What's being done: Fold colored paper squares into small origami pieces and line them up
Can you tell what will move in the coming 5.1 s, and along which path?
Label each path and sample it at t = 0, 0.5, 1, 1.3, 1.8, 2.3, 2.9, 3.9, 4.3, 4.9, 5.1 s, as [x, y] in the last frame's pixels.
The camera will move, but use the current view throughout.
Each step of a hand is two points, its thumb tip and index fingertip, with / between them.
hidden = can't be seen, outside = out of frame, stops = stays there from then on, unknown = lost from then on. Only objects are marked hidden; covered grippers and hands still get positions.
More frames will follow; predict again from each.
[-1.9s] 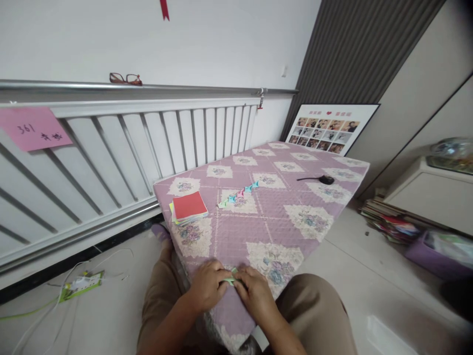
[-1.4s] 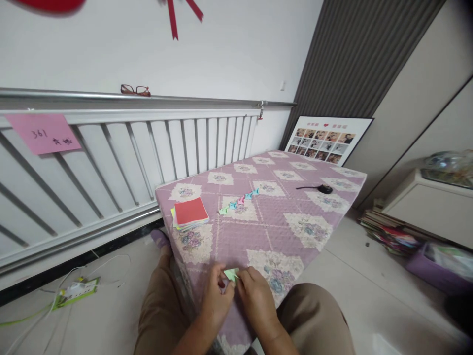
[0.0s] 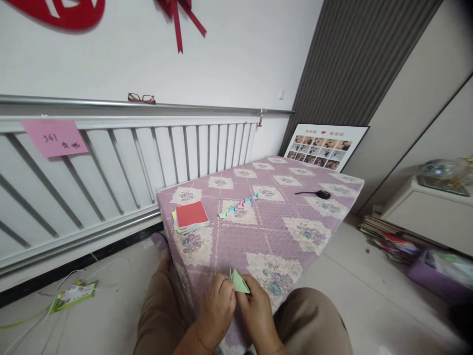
light green folded paper: [239, 282] [241, 281] [237, 283] [234, 286] [228, 292] [228, 292] [228, 291] [224, 295] [228, 294] stops
left hand: [227, 288]/[234, 293] [225, 284]/[233, 286] [224, 283]/[231, 282] [223, 287]/[230, 281] [218, 288]/[225, 288] [220, 292]/[227, 294] [219, 312]/[232, 297] [224, 343]/[231, 305] [226, 344]/[231, 304] [220, 342]/[229, 305] [221, 330]/[227, 298]
right hand: [238, 283]/[234, 284] [239, 282]/[235, 279] [238, 285]/[232, 280] [240, 285]/[236, 284] [238, 293]/[232, 289] [236, 297]/[229, 287] [240, 299]/[229, 286] [220, 277]/[222, 255] [220, 263]/[222, 248] [234, 292]/[229, 292] [234, 301]/[227, 292]

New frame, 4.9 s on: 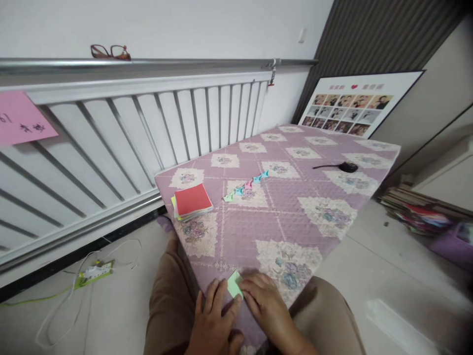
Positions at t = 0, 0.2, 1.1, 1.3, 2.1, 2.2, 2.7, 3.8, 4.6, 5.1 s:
light green folded paper: [235, 285] [237, 287] [237, 287] [236, 287] [237, 288] [236, 288] [238, 290] [238, 289] [238, 334] [238, 342]
left hand: [230, 334]/[239, 299] [230, 325]/[235, 292] [228, 286]/[230, 290] [228, 283]/[228, 288] [226, 276]/[224, 281] [225, 276]/[225, 279] [234, 284]/[240, 280] [233, 296]/[238, 281] outside/[235, 326] [229, 339]/[231, 344]
right hand: [244, 289]/[238, 289] [244, 298]/[235, 289] [244, 290]/[240, 289] [244, 287]/[245, 289] [245, 279]/[249, 286] [246, 278]/[248, 284] [244, 286]/[240, 282] [244, 303]/[238, 284] outside/[236, 325] [250, 349]/[243, 347]

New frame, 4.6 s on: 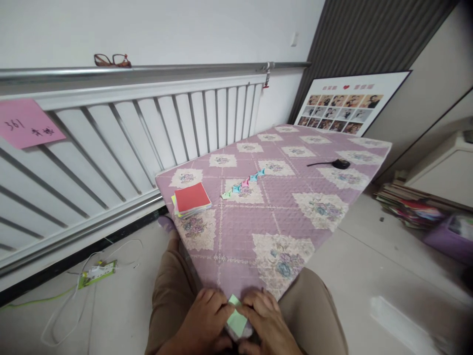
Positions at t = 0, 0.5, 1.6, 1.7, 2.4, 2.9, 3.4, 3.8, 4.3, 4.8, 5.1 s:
light green folded paper: [236, 318] [236, 323] [236, 288] stops
left hand: [240, 342]/[233, 311] [228, 320]/[229, 325] [230, 278]/[230, 283] [230, 279]/[230, 285] [229, 288]/[232, 285] [231, 290]/[232, 287] [230, 289]/[229, 287] [230, 288]/[229, 287] [229, 287]/[228, 286] [231, 298]/[236, 287] [239, 328]/[236, 289]
right hand: [245, 346]/[234, 309] [246, 329]/[241, 327] [244, 281]/[244, 285] [244, 280]/[244, 286] [247, 289]/[240, 285] [245, 290]/[239, 287] [246, 293]/[236, 287] [250, 297]/[235, 288] [244, 315]/[233, 291] stops

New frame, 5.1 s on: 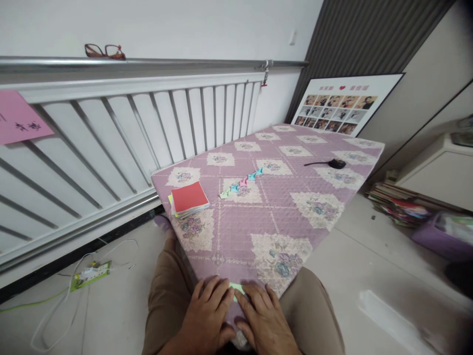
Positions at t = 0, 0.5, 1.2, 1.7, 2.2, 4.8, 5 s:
light green folded paper: [236, 290] [233, 289] [237, 291] [233, 287] [235, 284] [236, 299] [239, 302]
left hand: [238, 331]/[235, 291] [240, 346]/[236, 298] [234, 324]/[236, 298] [228, 312]/[236, 298] [227, 304]/[224, 279] [229, 298]/[234, 308] [233, 304]/[234, 281]
right hand: [243, 316]/[233, 291] [237, 318]/[233, 287] [248, 291]/[244, 285] [246, 290]/[242, 291] [235, 285]/[242, 295] [236, 309]/[238, 317] [239, 309]/[243, 317]

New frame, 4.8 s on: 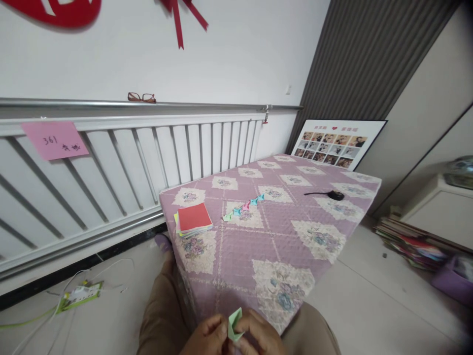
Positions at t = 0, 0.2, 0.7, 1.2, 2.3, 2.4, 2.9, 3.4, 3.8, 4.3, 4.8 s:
light green folded paper: [235, 324] [238, 326] [240, 330] [235, 317] [237, 323] [236, 323] [236, 323] [236, 325] [237, 321] [238, 326] [243, 305]
left hand: [228, 322]/[233, 336] [232, 328]/[233, 305] [236, 331]/[231, 332] [235, 320]/[234, 320] [238, 333]/[240, 342] [238, 332]/[239, 342] [239, 335]/[240, 345] [236, 326]/[233, 339] [235, 331]/[237, 341] [234, 315]/[233, 322] [236, 303]/[240, 304]
right hand: [234, 334]/[236, 343] [237, 333]/[241, 343] [242, 323]/[247, 337] [239, 317]/[243, 329] [242, 311]/[244, 324] [241, 311]/[244, 323] [241, 309]/[245, 318] [238, 308]/[240, 307] [240, 304]/[243, 323] [239, 307]/[243, 323] [249, 306]/[246, 307]

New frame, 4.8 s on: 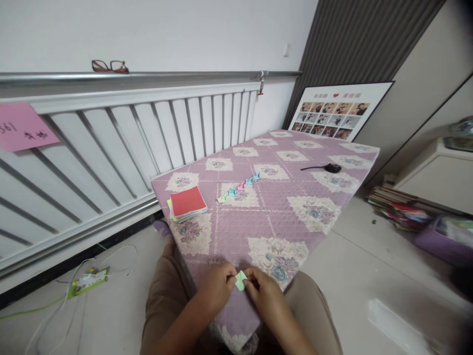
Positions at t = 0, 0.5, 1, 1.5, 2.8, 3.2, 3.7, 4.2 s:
left hand: [233, 279]/[237, 279] [232, 275]/[236, 274] [234, 274]/[236, 273] [235, 273]/[238, 275] [235, 289]/[240, 282] [234, 294]/[241, 284] [235, 279]/[234, 272] [235, 282]/[236, 277]
right hand: [245, 281]/[242, 282] [247, 276]/[243, 275] [245, 275]/[242, 275] [246, 275]/[244, 276] [247, 282]/[242, 282] [246, 276]/[248, 279] [247, 277]/[245, 266] [246, 282]/[245, 282]

